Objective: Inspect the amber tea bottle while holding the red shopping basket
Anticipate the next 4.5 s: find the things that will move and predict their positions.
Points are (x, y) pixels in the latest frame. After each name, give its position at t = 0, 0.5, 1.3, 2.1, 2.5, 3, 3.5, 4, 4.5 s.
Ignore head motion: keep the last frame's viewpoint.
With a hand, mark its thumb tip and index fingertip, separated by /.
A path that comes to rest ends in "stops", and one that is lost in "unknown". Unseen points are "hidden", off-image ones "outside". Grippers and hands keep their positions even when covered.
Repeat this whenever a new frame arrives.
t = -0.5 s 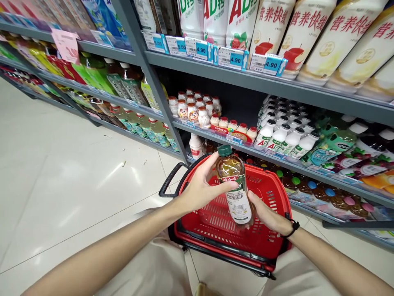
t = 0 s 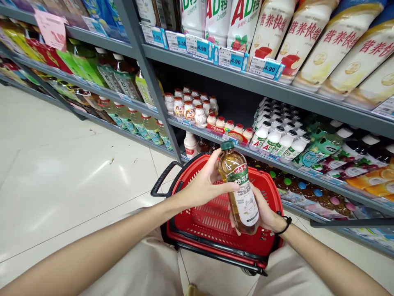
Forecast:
amber tea bottle with green cap: (239, 189) (231, 182) (228, 186) (229, 187) (227, 187) (231, 191) (231, 186) (237, 198) (237, 203)
left hand: (238, 185)/(227, 148) (226, 161)/(226, 148) (224, 159)/(225, 156) (227, 160)/(225, 160) (227, 165)/(225, 158) (240, 210)/(237, 176) (235, 188)/(229, 161) (237, 208)/(231, 164) (241, 209)/(238, 162)
right hand: (248, 183)/(223, 207) (240, 193)/(230, 193) (235, 195)/(224, 196) (232, 200)/(225, 199) (230, 201)/(222, 197) (226, 221)/(224, 204) (235, 205)/(231, 192) unknown

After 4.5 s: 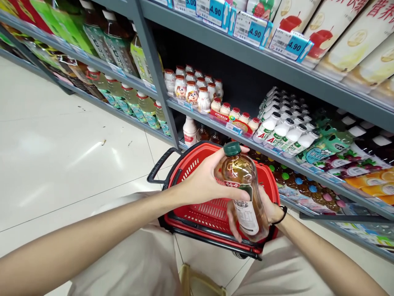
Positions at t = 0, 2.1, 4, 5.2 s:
amber tea bottle with green cap: (243, 194) (242, 208) stops
left hand: (251, 202)/(249, 151) (254, 208)/(242, 182) stops

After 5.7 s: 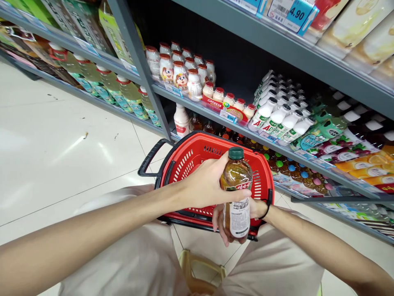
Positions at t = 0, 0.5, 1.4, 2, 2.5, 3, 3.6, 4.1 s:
amber tea bottle with green cap: (236, 197) (225, 159) (216, 152) (212, 168) (213, 170) (215, 161) (230, 161) (216, 156)
left hand: (252, 195)/(240, 169) (215, 125)/(217, 137) (195, 115)/(207, 126) (205, 127)/(211, 140) (205, 128)/(212, 142) (200, 120)/(205, 127) (211, 123)/(218, 129) (210, 122)/(209, 130)
right hand: (222, 188)/(216, 230) (244, 166)/(226, 185) (229, 180)/(236, 159) (213, 202)/(223, 174) (213, 203)/(223, 176) (238, 172)/(225, 177) (250, 168)/(232, 191) (242, 170)/(244, 185)

